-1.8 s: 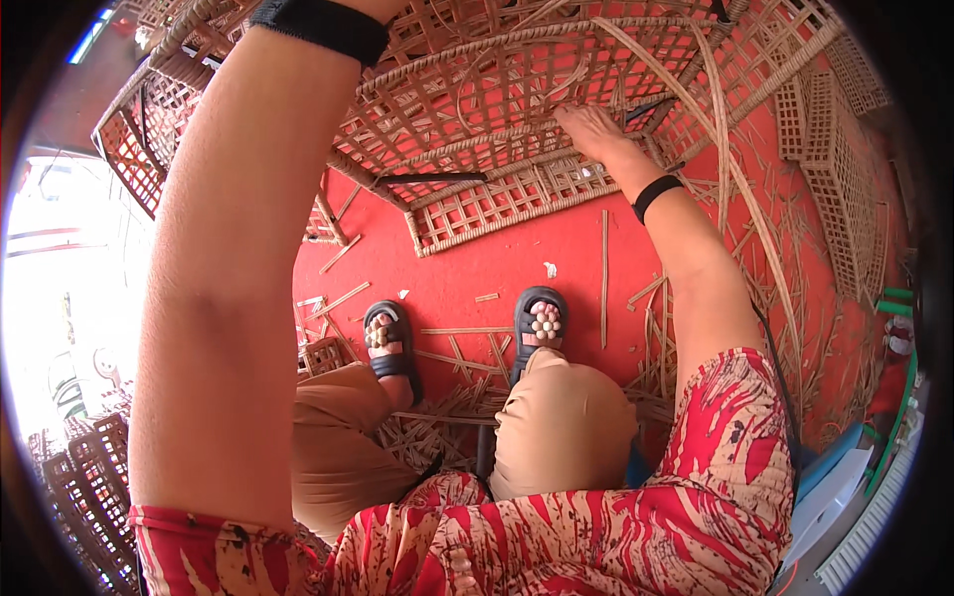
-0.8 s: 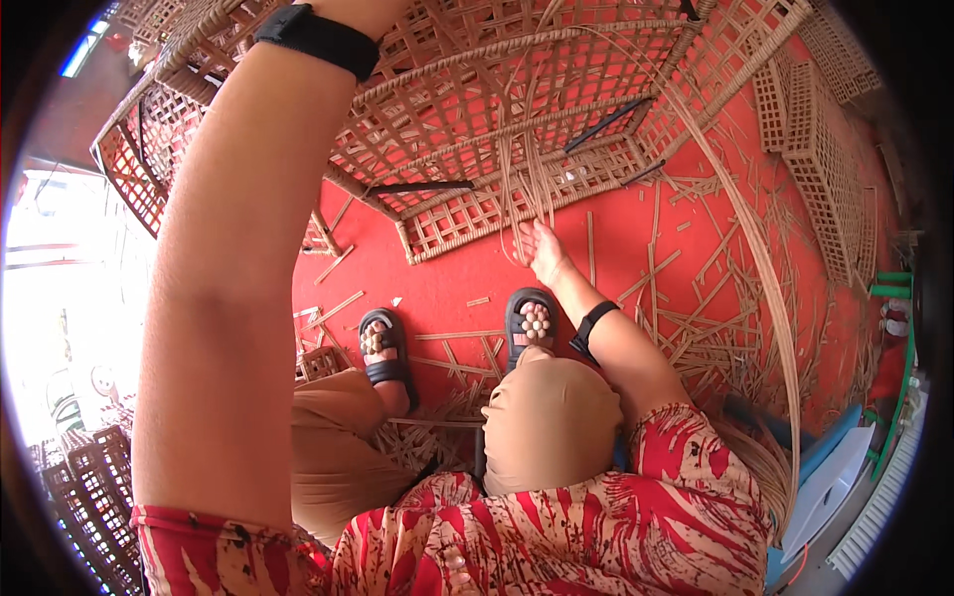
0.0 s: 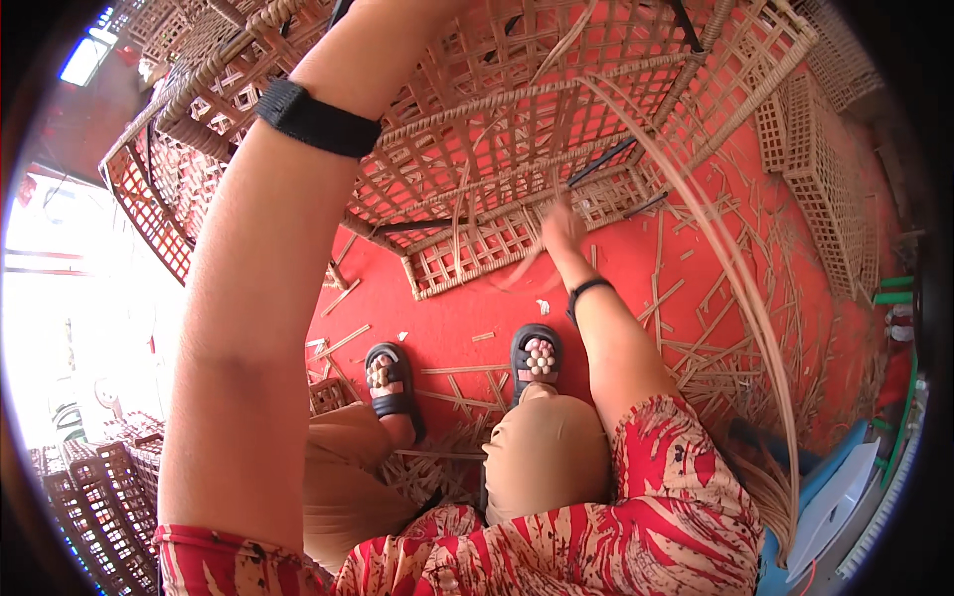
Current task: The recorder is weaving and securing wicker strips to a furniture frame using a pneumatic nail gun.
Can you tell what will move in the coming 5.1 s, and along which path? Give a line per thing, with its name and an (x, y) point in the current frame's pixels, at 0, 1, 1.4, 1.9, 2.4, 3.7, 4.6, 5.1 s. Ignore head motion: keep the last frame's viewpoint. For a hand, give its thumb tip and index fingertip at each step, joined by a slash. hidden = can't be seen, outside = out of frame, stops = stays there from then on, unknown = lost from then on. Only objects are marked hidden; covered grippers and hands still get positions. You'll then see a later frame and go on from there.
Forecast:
woven wicker furniture frame: (499, 127) (521, 132) (506, 133) (496, 132) (507, 138) (453, 139) (544, 90) (547, 72)
long tan wicker strip: (529, 246) (730, 197) (708, 193) (624, 260) (638, 271) (644, 269) (533, 235) (535, 235)
right hand: (572, 213)/(577, 209) (573, 157)/(610, 150) (562, 160)/(590, 156) (632, 316)/(633, 319) (637, 293)/(648, 284) (699, 354)/(698, 358) (513, 176)/(521, 171) (549, 170)/(549, 172)

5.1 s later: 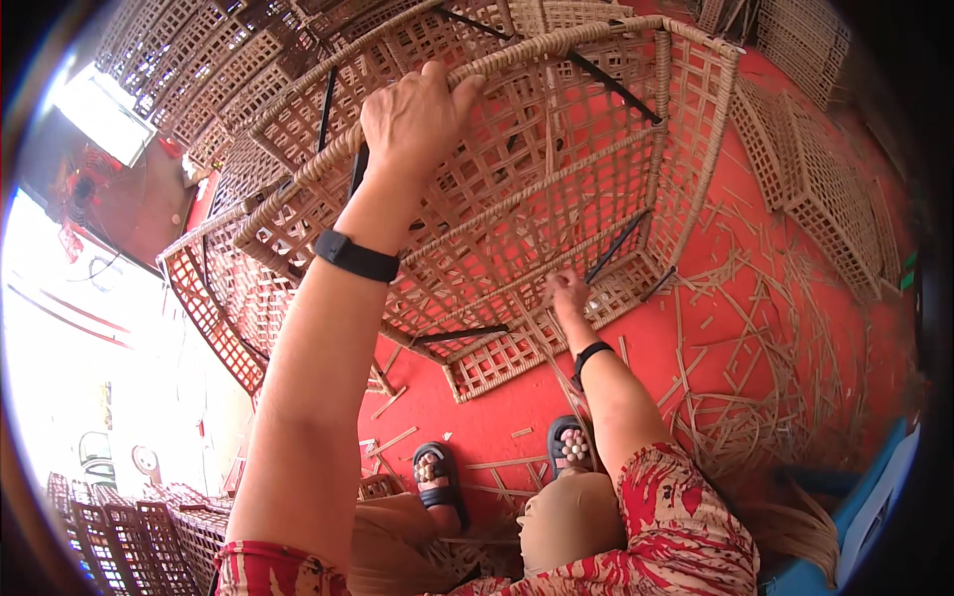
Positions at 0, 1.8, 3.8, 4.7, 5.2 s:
woven wicker furniture frame: (514, 201) (529, 209) (507, 257) (451, 208) (476, 366)
long tan wicker strip: (549, 335) (570, 325) (571, 320) (609, 113) (455, 379)
left hand: (478, 81)/(433, 93) (461, 76)/(411, 83) (527, 76)/(508, 47) (345, 309)/(352, 303) (342, 210)/(296, 158)
right hand: (552, 273)/(552, 275) (566, 266)/(568, 268) (562, 333)/(568, 339) (693, 68)/(697, 50) (496, 162)/(477, 144)

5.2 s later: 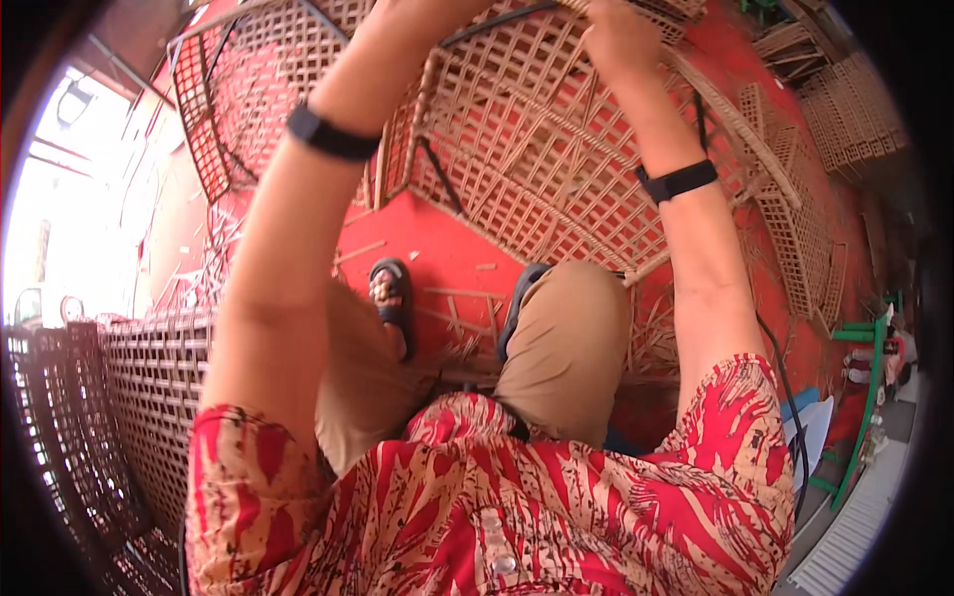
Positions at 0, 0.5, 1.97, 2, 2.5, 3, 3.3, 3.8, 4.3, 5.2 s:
woven wicker furniture frame: (544, 142) (511, 155) (547, 165) (546, 170) (529, 196) stops
long tan wicker strip: (529, 142) hidden (564, 236) (563, 239) (575, 284) (601, 313) (638, 318) (638, 276) (638, 288) (640, 307)
left hand: outside (462, 28)/outside (487, 178)/(490, 121) (488, 182)/(492, 124) (538, 268)/(558, 228) (569, 332)/(564, 318) (514, 336)/(506, 325) (571, 317)/(562, 299) (622, 333)/(611, 307) (512, 358)/(499, 351)
right hand: (608, 23)/(598, 7) (545, 63)/(537, 34) (585, 275)/(595, 267) (581, 281)/(591, 272) (600, 319)/(602, 308) (616, 320)/(614, 300) (836, 259)/(824, 226) (747, 205)/(725, 174) (713, 205)/(679, 160) (801, 194)/(777, 152)

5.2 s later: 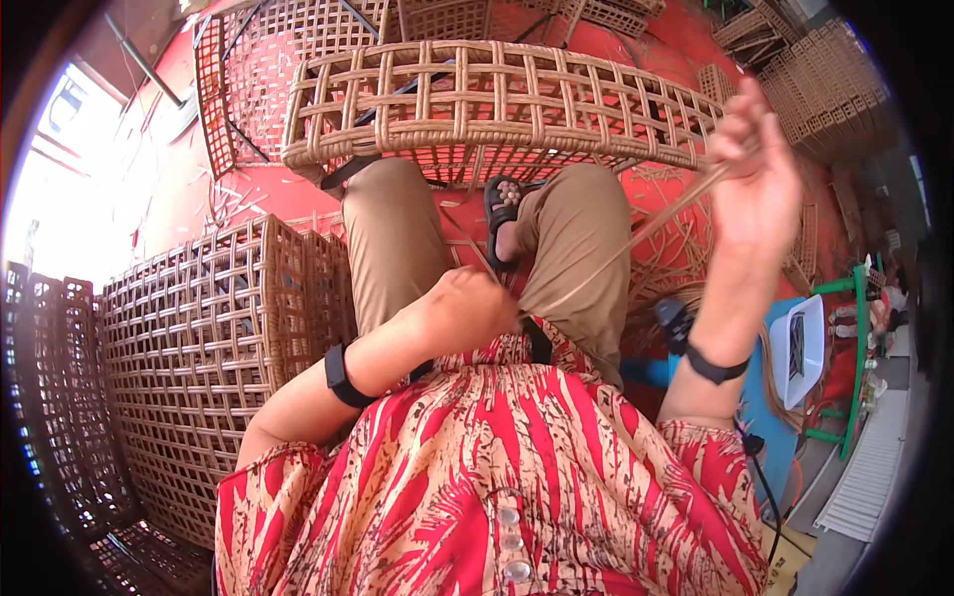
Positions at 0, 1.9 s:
long tan wicker strip: (641, 235) (674, 183)
left hand: (511, 318)/(497, 313) (473, 279)/(458, 266)
right hand: (773, 118)/(746, 85) (815, 149)/(796, 116)

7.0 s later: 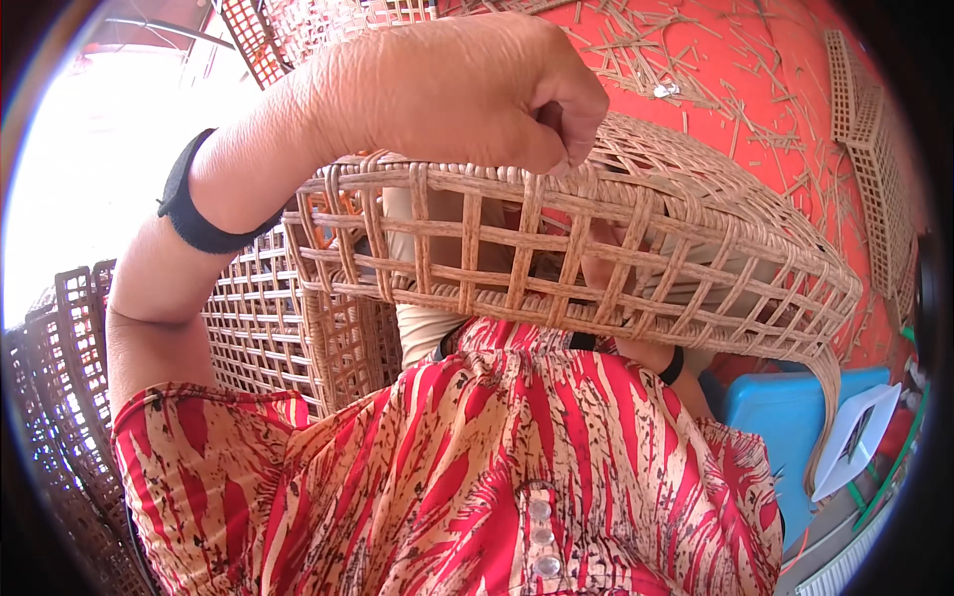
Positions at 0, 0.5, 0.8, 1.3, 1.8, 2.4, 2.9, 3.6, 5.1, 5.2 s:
woven wicker furniture frame: (581, 238) (585, 250) (584, 245) (603, 62) outside outside outside outside outside outside
long tan wicker strip: hidden hidden hidden (535, 211) (566, 71) (572, 56) (588, 63) (541, 100) (570, 57) (556, 87)
left hand: (554, 161)/(556, 153) (558, 182)/(580, 174) (575, 183)/(624, 160) outside outside outside outside outside outside outside

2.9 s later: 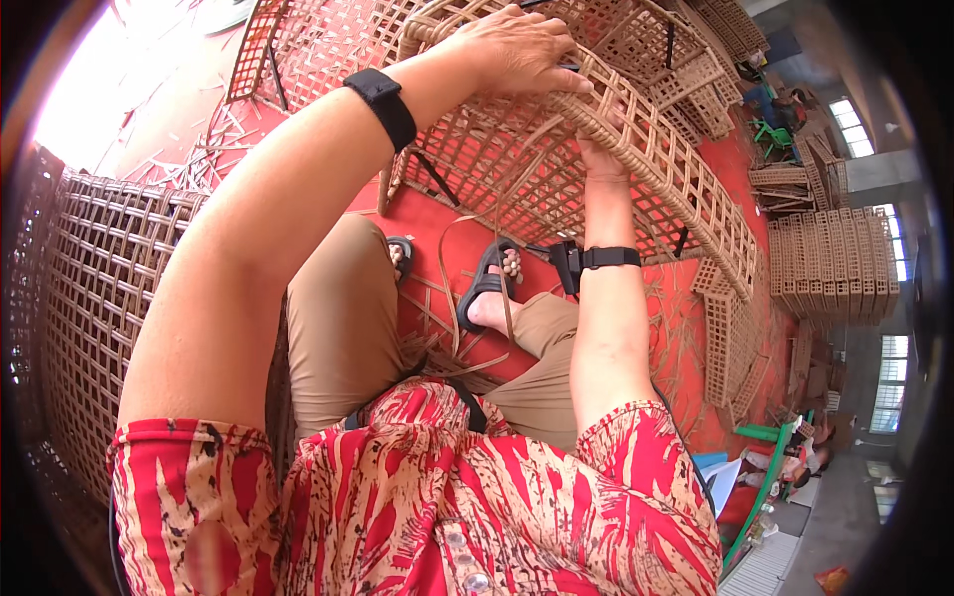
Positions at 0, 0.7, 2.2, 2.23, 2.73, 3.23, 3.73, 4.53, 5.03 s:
woven wicker furniture frame: (559, 149) (550, 144) (580, 140) (562, 133) (562, 133) (570, 146) (573, 153) (567, 166) (578, 180)
long tan wicker strip: (507, 201) (445, 212) (498, 193) (474, 212) (469, 210) (510, 170) (472, 224) (481, 199) (471, 203)
left hand: (579, 89)/(564, 52) (561, 53)/(541, 26) (572, 55)/(550, 29) (571, 55)/(550, 29) (571, 56)/(548, 31) (573, 64)/(553, 37) (579, 76)/(562, 40) (578, 61)/(558, 30) (557, 80)/(550, 46)
right hand: (604, 99)/(610, 91) (423, 309)/(427, 307) (565, 112)/(548, 124) (548, 126)/(531, 142) (526, 195)/(540, 181) (497, 185)/(486, 191) (437, 275)/(461, 258) (580, 94)/(570, 101) (542, 118)/(531, 129)

